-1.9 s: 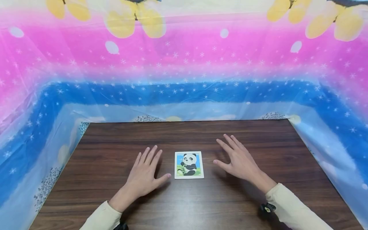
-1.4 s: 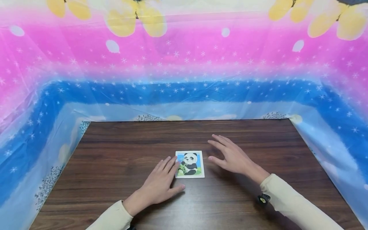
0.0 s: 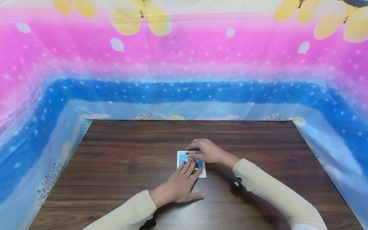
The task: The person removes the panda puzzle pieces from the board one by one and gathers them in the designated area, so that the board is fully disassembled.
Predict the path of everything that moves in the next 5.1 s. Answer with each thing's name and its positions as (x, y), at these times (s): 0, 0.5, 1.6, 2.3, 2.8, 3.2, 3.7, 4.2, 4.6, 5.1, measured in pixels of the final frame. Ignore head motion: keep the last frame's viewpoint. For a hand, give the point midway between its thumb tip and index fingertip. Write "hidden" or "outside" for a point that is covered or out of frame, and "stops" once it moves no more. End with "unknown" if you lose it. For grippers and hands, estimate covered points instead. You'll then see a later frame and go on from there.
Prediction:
blue sky corner puzzle piece: (182, 157) (182, 157) (182, 157) (182, 156) (182, 156) (183, 156) (186, 151) (205, 147) (214, 148) (219, 150)
right hand: (184, 151) (180, 152) (179, 152) (179, 151) (178, 151) (179, 151) (183, 146) (201, 142) (210, 143) (213, 145)

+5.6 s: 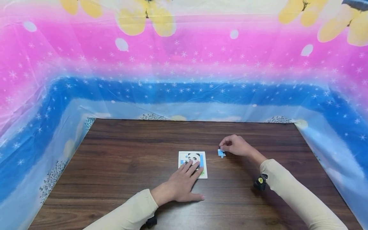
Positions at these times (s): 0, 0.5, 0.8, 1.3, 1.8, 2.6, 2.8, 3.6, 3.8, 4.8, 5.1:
white panda forehead puzzle piece: (192, 157) (192, 157) (192, 157) (192, 157) (191, 157) (191, 156) (193, 153) (222, 148) (226, 148) (234, 152) (234, 153)
right hand: (215, 146) (204, 144) (196, 145) (187, 150) (183, 153) (184, 150) (188, 148) (216, 142) (220, 142) (227, 147) (226, 148)

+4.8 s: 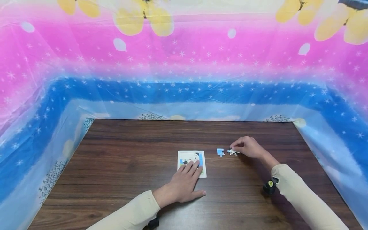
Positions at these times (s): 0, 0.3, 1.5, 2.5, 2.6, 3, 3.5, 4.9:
panda ear and sky corner puzzle piece: (198, 156) (198, 156) (198, 156) (198, 156) (198, 156) (197, 156) (199, 154) (233, 150)
right hand: (226, 147) (225, 147) (195, 147) (191, 155) (191, 155) (191, 153) (193, 151) (226, 145)

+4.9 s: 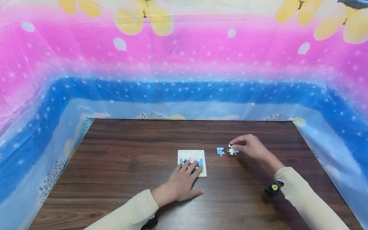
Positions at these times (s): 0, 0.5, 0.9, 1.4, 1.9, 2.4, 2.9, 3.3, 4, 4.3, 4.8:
panda ear and sky corner puzzle piece: (233, 149) (242, 151) (246, 151) stops
right hand: (225, 144) (235, 145) (238, 145) (237, 146) (236, 144) (219, 143) (199, 145) (190, 147) (181, 154) (181, 156) (179, 157)

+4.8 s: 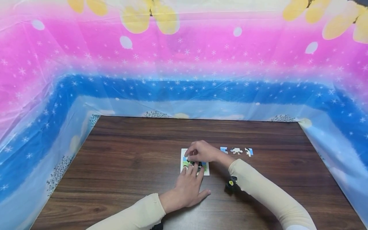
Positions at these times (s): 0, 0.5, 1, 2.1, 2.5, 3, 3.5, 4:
blue and green bamboo puzzle piece: (186, 161) (186, 161) (187, 160) (196, 153) (211, 152) (225, 157) (226, 161) (225, 163)
right hand: (183, 155) (182, 156) (182, 156) (191, 148) (205, 147) (218, 152) (219, 156) (217, 153)

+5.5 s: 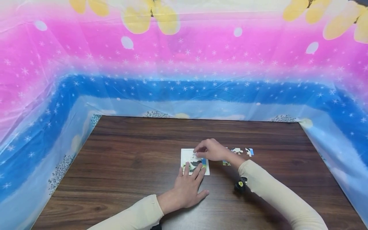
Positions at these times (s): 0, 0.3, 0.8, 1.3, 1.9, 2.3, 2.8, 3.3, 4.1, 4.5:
black and white panda chest puzzle piece: (195, 162) (195, 162) (195, 161) (195, 161) (195, 161) (195, 160) (203, 153) (228, 155) (239, 162) (239, 162)
right hand: (191, 152) (189, 153) (190, 155) (190, 155) (190, 155) (190, 154) (199, 147) (223, 149) (232, 155) (232, 154)

